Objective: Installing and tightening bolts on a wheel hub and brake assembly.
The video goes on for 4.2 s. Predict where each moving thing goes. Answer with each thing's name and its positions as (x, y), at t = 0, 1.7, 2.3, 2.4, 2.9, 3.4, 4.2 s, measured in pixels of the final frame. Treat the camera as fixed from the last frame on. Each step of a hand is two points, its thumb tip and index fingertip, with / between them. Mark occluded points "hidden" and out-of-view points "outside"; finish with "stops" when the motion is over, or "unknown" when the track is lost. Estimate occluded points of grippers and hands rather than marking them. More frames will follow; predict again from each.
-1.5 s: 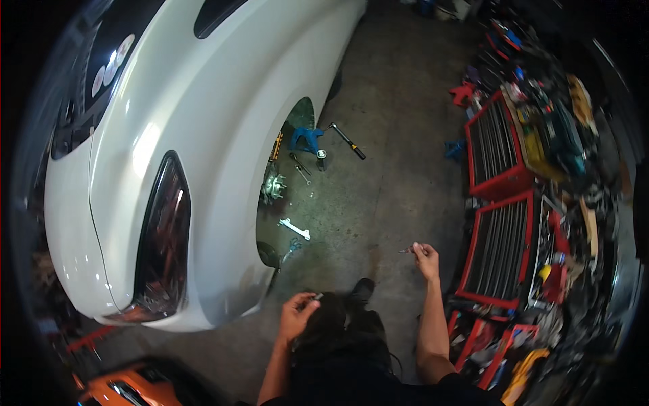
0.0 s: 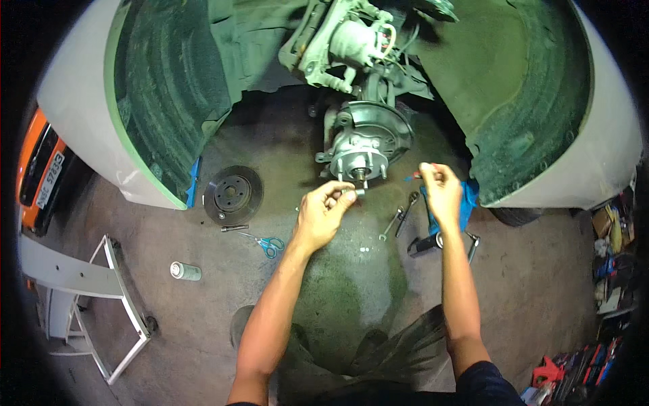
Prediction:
red threadlocker tube with blue nozzle: (419, 175) (386, 249) (413, 221) (409, 224) (404, 226) (394, 241) (395, 218)
silver hex bolt: (356, 192) (354, 206) (376, 231) (374, 235) (375, 236) (335, 207) (360, 227)
left hand: (353, 194)/(352, 190) (364, 213)/(357, 198) (377, 242)/(371, 224) (377, 245)/(371, 227) (377, 247)/(369, 230) (339, 215)/(330, 201) (362, 235)/(355, 219)
right hand: (424, 166)/(430, 170) (392, 237)/(395, 238) (420, 215)/(423, 218) (417, 218)/(421, 219) (409, 224)/(413, 221) (397, 241)/(405, 237) (403, 216)/(401, 207)

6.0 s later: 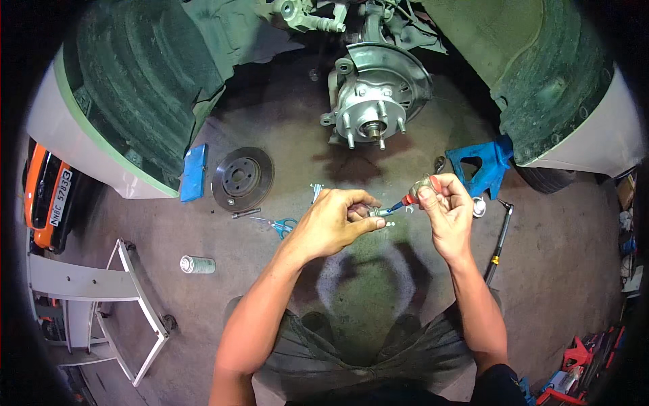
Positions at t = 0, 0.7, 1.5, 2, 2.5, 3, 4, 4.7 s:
red threadlocker tube with blue nozzle: (414, 196) (439, 178) (479, 256) stops
silver hex bolt: (379, 213) (381, 211) (373, 214) (421, 222) (443, 176) (404, 104) (378, 94) (357, 86)
silver caliper adapter bracket: (316, 191) (316, 191) (316, 191) (316, 191) (316, 191) (316, 191) (273, 138) (310, 81)
left hand: (382, 225)/(373, 207) (380, 222)/(372, 207) (374, 222)/(367, 212) (428, 226)/(418, 225) (447, 181)/(439, 182) (336, 131)/(344, 137) (288, 133)/(286, 127) (331, 76)/(336, 72)
right hand: (421, 190)/(426, 184) (456, 173)/(453, 166) (470, 255)/(480, 252) (438, 262)/(441, 246) (446, 196)/(453, 180) (405, 116)/(414, 107) (393, 107)/(392, 90) (358, 98)/(368, 84)

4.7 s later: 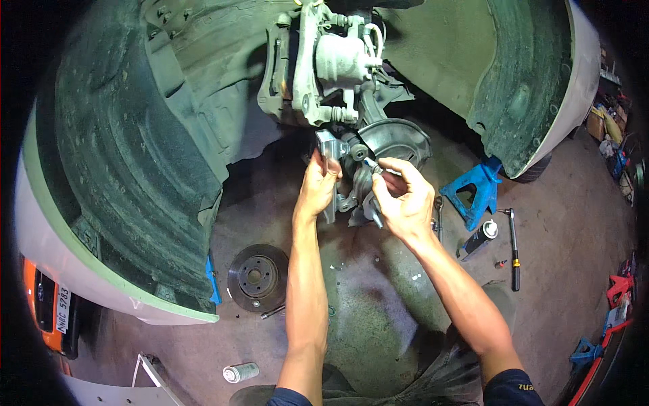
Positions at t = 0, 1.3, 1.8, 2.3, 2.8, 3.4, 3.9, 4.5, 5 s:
silver hex bolt: (373, 166) (363, 160) (361, 158) (362, 158) (361, 155) (362, 156) (363, 159) (360, 156) (362, 154)
left hand: (338, 159)/(338, 153) (344, 157)/(348, 152) (346, 157)/(349, 153) (347, 155)/(350, 155) (347, 156)/(350, 157) (348, 155)/(352, 155) (349, 154)/(351, 154) stops
right hand: (378, 178)/(382, 162) (366, 170)/(374, 158) (363, 168)/(368, 156) (364, 171)/(368, 157) (362, 163)/(375, 166) (361, 168)/(372, 161) (361, 167)/(374, 166) (357, 164)/(372, 168) (360, 160)/(371, 164)

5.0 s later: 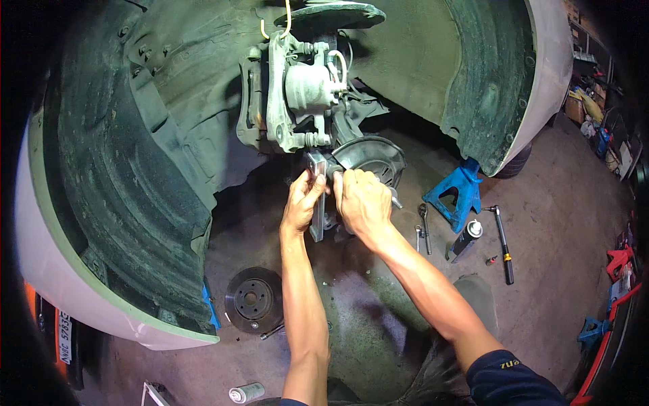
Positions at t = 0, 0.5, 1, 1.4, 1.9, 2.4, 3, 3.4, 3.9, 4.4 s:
left hand: (324, 176)/(328, 172) (322, 173)/(327, 173) (324, 175)/(328, 174) (322, 175)/(327, 171) (323, 174)/(328, 172) (323, 173)/(328, 174) (324, 171)/(329, 173) (317, 170)/(324, 168) (311, 174)/(321, 173) (274, 268)/(284, 279)
right hand: (337, 180)/(349, 183) (335, 186)/(350, 187) (336, 181)/(350, 185) (335, 183)/(348, 183) (336, 178)/(349, 184) (335, 183)/(350, 184) (335, 180)/(349, 182) (332, 178)/(344, 181) (338, 187)/(350, 198) (419, 245)/(420, 235)

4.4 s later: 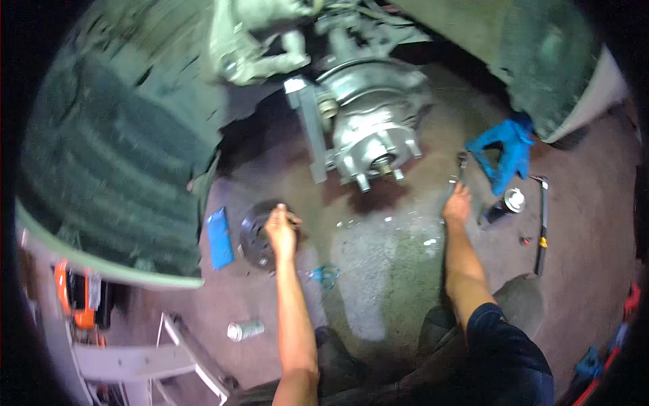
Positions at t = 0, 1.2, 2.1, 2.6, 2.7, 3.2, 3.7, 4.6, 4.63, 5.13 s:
red threadlocker tube with blue nozzle: (526, 241) (526, 241) (513, 244) (332, 267) (281, 277) (397, 144) (340, 185) (350, 199) (383, 189) (408, 180)
silver hex bolt: hidden (269, 255) (263, 262) (307, 214) (298, 201) (289, 192) (343, 200) (357, 205) (354, 204) (381, 220)
left hand: (283, 202)/(294, 214) (323, 240)/(318, 245) (278, 255)/(266, 260) (309, 210)/(300, 212) (306, 196)/(298, 197) (309, 189)/(297, 167) (365, 212)/(355, 182) (370, 219)/(363, 190) (366, 217)/(360, 189) (385, 231)/(389, 202)
right hand: (457, 196)/(461, 185) (490, 246)/(499, 242) (525, 236)/(527, 244) (358, 262)/(355, 248) (336, 260)/(327, 247) (470, 149)/(452, 126) (421, 153)/(424, 161) (441, 161)/(453, 171) (465, 156)/(475, 162) (524, 268)/(527, 270)

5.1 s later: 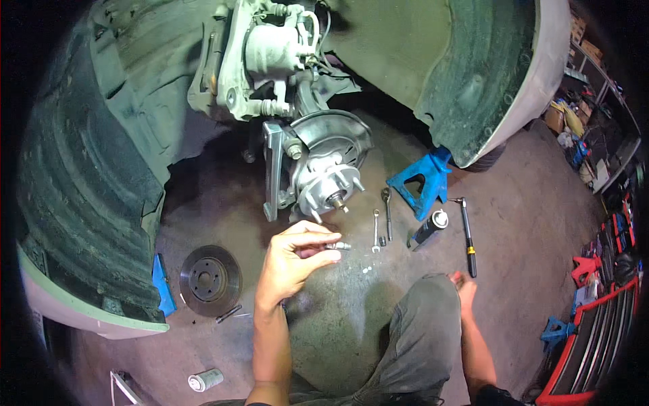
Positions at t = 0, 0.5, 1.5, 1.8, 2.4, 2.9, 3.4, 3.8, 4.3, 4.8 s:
red threadlocker tube with blue nozzle: (375, 206) (399, 196) (500, 169) (500, 192) (497, 224) (380, 232) (377, 229) (375, 229) (373, 230) (380, 229)
silver hex bolt: (339, 246) (344, 220) (334, 232) (346, 236) (394, 240) (351, 237) stops
left hand: (336, 258)/(336, 234) (342, 231)/(334, 208) (327, 234)/(323, 222) (334, 240)/(330, 229) (380, 245)/(375, 228) (345, 234)/(341, 223) (345, 232)/(344, 226) (341, 229)/(343, 232) (338, 228)/(341, 234) (333, 224)/(337, 233)
right hand: (455, 271)/(458, 273) (414, 176)/(411, 175) (518, 162)/(504, 149) (478, 273)/(479, 274) (494, 216)/(485, 210) (395, 197)/(405, 206) (393, 194)/(406, 207) (390, 198)/(402, 209) (390, 199)/(402, 208) (392, 196)/(408, 210)

